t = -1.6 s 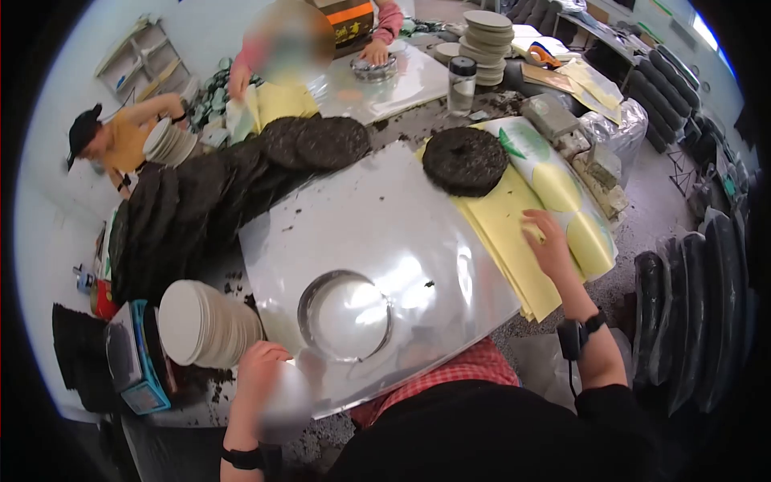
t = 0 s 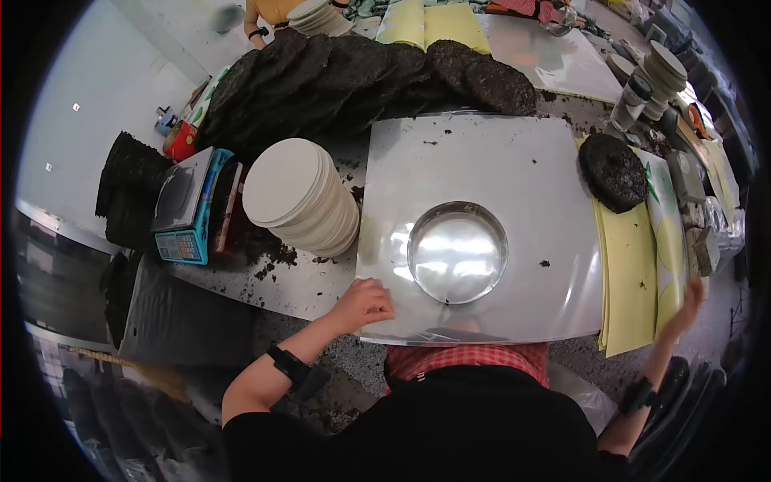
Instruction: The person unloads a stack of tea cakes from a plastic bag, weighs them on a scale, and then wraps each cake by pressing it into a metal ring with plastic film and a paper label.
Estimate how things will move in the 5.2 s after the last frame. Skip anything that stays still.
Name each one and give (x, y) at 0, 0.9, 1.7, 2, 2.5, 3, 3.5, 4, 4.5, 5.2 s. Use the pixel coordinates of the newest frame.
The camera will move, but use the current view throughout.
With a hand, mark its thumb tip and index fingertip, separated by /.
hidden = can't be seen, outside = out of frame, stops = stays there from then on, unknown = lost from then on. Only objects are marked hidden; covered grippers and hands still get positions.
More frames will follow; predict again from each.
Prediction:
metal ring mold: (458, 253) (533, 233) (502, 247) (502, 208) (498, 202) stops
dark round tea cake: (614, 171) (614, 171) (614, 171) (614, 171) (614, 171) (627, 151) (579, 164) (489, 205) (492, 202) (485, 203)
clear plastic film sheet: (476, 229) (479, 223) (470, 226) (492, 221) (494, 216) (494, 216) (488, 210) stops
white cardboard disc: (282, 181) (282, 181) (282, 181) (282, 181) (285, 180) (310, 107) (482, 212) hidden hidden hidden
left hand: (391, 320)/(385, 315) (393, 320)/(391, 315) (409, 265)/(412, 266) (407, 275)/(401, 269) (332, 222)/(319, 162) (317, 129)/(326, 106) (510, 237)/(521, 199) (462, 187)/(456, 155) (487, 213)/(488, 165) (457, 234)/(459, 232)
right hand: (686, 300)/(691, 288) (570, 238)/(559, 199) (542, 262)/(536, 207) (525, 249)/(534, 218) (611, 197)/(618, 181) (649, 164)/(656, 157) (610, 185)/(609, 170) (524, 200)/(531, 165) (489, 225)/(481, 176) (486, 237)/(473, 176)

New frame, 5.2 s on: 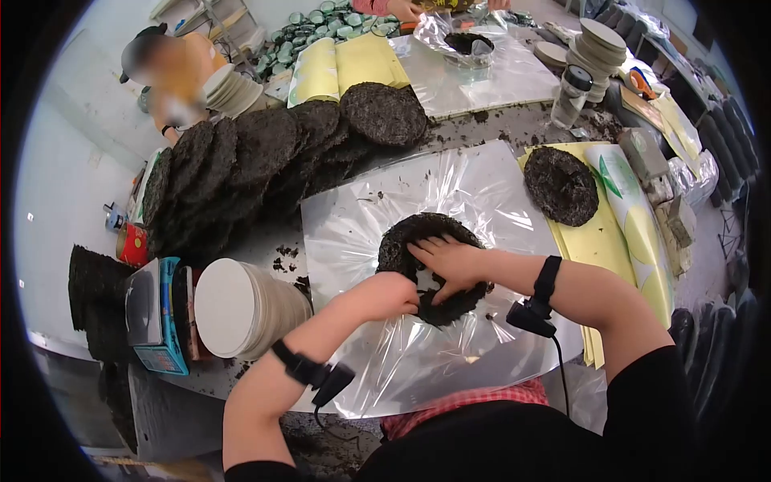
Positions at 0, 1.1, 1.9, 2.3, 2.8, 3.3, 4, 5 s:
dark round tea cake: (432, 268) (431, 271) (441, 268) (437, 275) (439, 296) stops
clear plastic film sheet: (430, 275) (428, 273) (449, 260) (448, 260) (455, 276) (435, 281) (435, 293) (445, 296)
left hand: (409, 313)/(411, 308) (355, 249)/(346, 235) (460, 317)/(465, 297) (460, 300)/(445, 296) (449, 324)/(467, 276) (423, 306)/(386, 265) (434, 301)/(433, 265) (448, 311)/(441, 265)
right hand: (440, 304)/(412, 243) (440, 305)/(407, 251) (435, 291)/(414, 256) (427, 291)/(412, 274) (508, 361)/(499, 324) (439, 306)/(435, 291) (437, 299)/(434, 286) (628, 186)/(629, 182)

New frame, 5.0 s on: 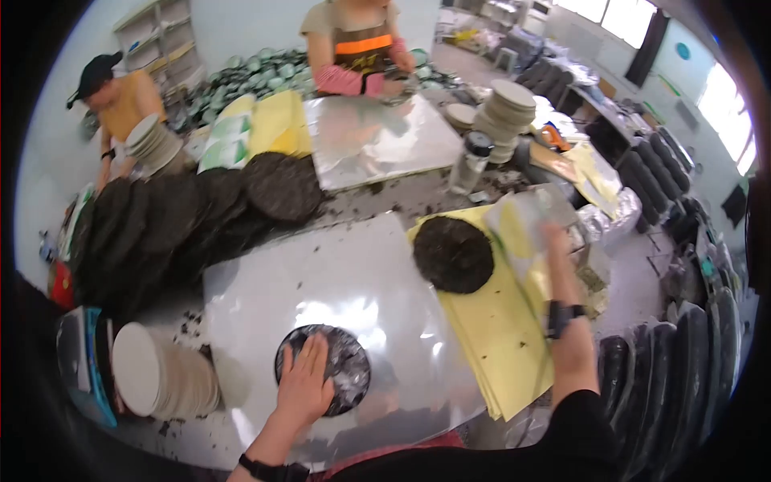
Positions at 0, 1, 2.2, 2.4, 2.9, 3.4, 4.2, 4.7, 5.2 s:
metal ring mold: (323, 371) (323, 371) (323, 371) (323, 371) (323, 371) (323, 371) (349, 351) outside (313, 359)
dark round tea cake: (323, 370) (311, 371) (307, 311) (294, 341) (274, 393) (183, 41) hidden hidden hidden
clear plastic film sheet: (325, 370) (311, 371) (306, 308) (293, 337) (272, 390) (183, 41) hidden hidden hidden
clear plastic film sheet: hidden hidden (248, 441) (248, 441) (248, 441) (248, 441) (285, 399) (309, 388) (319, 370)
round green and white label: (532, 223) (311, 367) (318, 319) (307, 355) (281, 407) (179, 43) hidden hidden hidden
left hand: (331, 383)/(321, 342) (328, 390)/(325, 360) (253, 339)/(218, 283) (243, 381)/(191, 328) (213, 394)/(194, 360) (257, 467)/(253, 464) (278, 466)/(275, 460) (251, 396)/(252, 401) (278, 443)/(272, 439)
right hand: (533, 242)/(534, 237) (303, 394)/(283, 357) (361, 301)/(369, 267) (358, 335)/(370, 296) (320, 405)/(334, 341) (288, 272)/(300, 252) (391, 343)/(376, 310) (326, 458)/(272, 439) (381, 471)/(362, 447)

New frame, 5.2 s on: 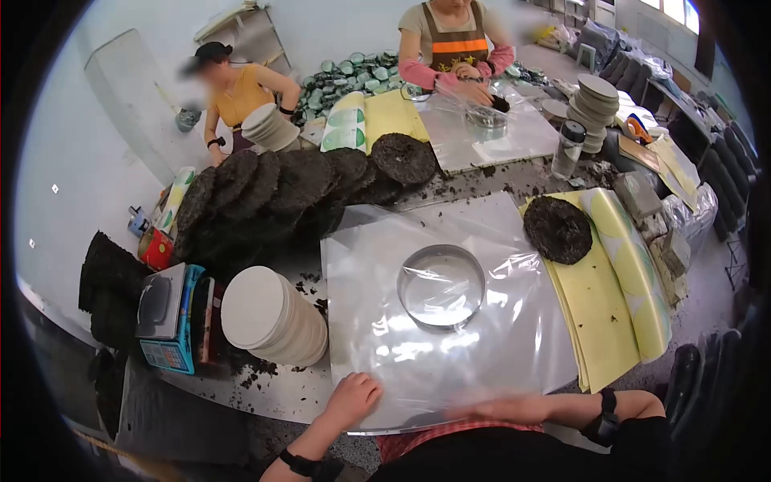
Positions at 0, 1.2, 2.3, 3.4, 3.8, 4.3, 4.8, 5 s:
dark round tea cake: (557, 229) (547, 229) (500, 244) (439, 300) (446, 299) (456, 289) (447, 293) (434, 301)
clear plastic film sheet: (443, 313) (458, 304) (444, 310) stops
white cardboard disc: (252, 306) (253, 300) (446, 310) hidden hidden hidden hidden hidden
left hand: (379, 394)/(374, 390) (276, 333)/(259, 302) (472, 330)/(469, 300) (452, 339)/(453, 279) (406, 328)/(417, 323) (403, 277)/(406, 251) (413, 299)/(422, 268) (404, 295)/(408, 268)
right hand: (478, 423)/(464, 399) (575, 236)/(590, 228) (556, 246)/(552, 220) (463, 343)/(447, 299) (455, 338)/(425, 287) (456, 340)/(423, 293) (446, 328)/(422, 293) (445, 331)/(419, 296)

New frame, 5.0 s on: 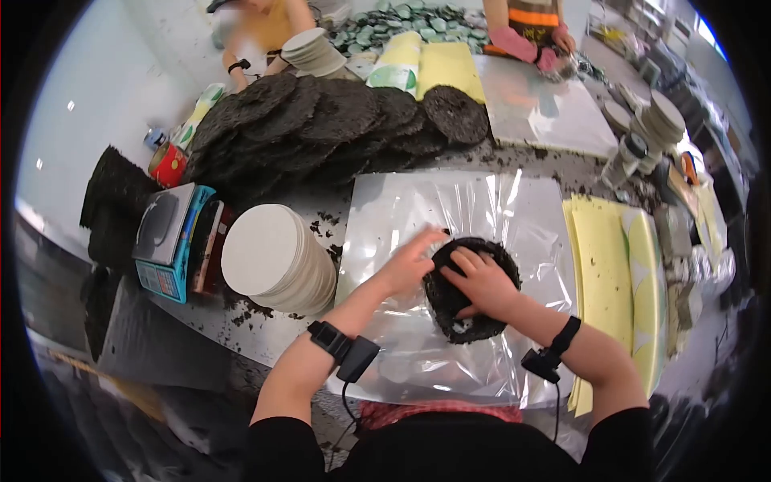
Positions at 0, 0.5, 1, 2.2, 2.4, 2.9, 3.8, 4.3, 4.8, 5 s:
clear plastic film sheet: (458, 287) (455, 292) (478, 276) (482, 265) (471, 266) (477, 270) (464, 286) stops
yellow label backing sheet: (620, 283) (620, 283) (620, 283) (620, 283) (620, 283) (620, 283) (620, 283) (610, 289) (589, 292) (589, 292)
left hand: (431, 265)/(442, 236) (384, 293)/(378, 274) (472, 340)/(488, 334) (483, 320)/(487, 303) (467, 316)/(463, 300) (463, 274)/(458, 234) (476, 299)/(486, 265) stops
right hand: (463, 314)/(446, 271) (461, 316)/(443, 272) (467, 292)/(454, 275) (484, 318)/(484, 299) (470, 294)/(465, 283) (491, 272)/(517, 226) (499, 320)/(493, 302) (579, 388)/(591, 379) (658, 373)/(657, 373) unknown

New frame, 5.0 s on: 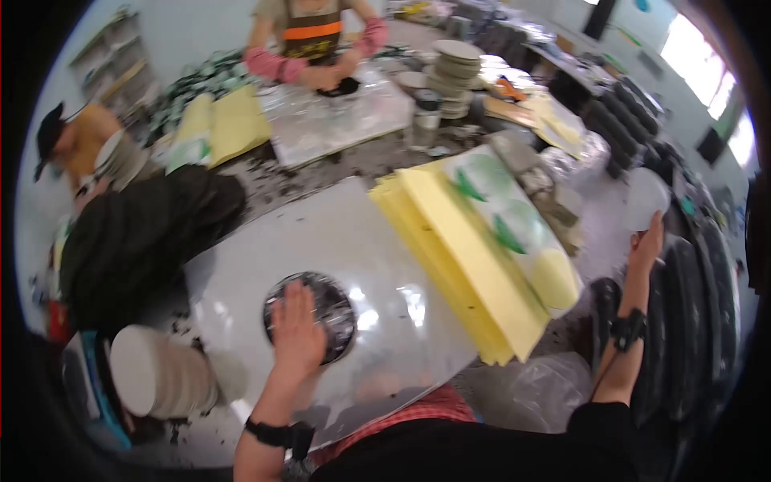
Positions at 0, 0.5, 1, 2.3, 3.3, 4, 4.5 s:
dark round tea cake: (310, 318) (295, 322) (301, 320) (262, 314) hidden hidden hidden
clear plastic film sheet: (312, 318) (295, 322) (301, 320) (262, 314) hidden hidden hidden
round green and white label: (644, 200) (278, 325) (288, 324) (235, 333) hidden hidden hidden
stack of dark tea cakes: (145, 241) (145, 241) (145, 241) (145, 241) (145, 243) (186, 212) (184, 210)
left hand: (319, 327)/(305, 291) (314, 327)/(292, 290) (273, 301)/(270, 288) (113, 461)/(98, 446) (100, 270)/(98, 231) (144, 235)/(141, 186) (111, 266)/(107, 233)
right hand: (646, 217)/(641, 216) (297, 333)/(291, 292) (291, 351)/(277, 321) (276, 286)/(262, 258) (208, 201)/(200, 207) (270, 175)/(261, 176) (328, 174)/(329, 178)

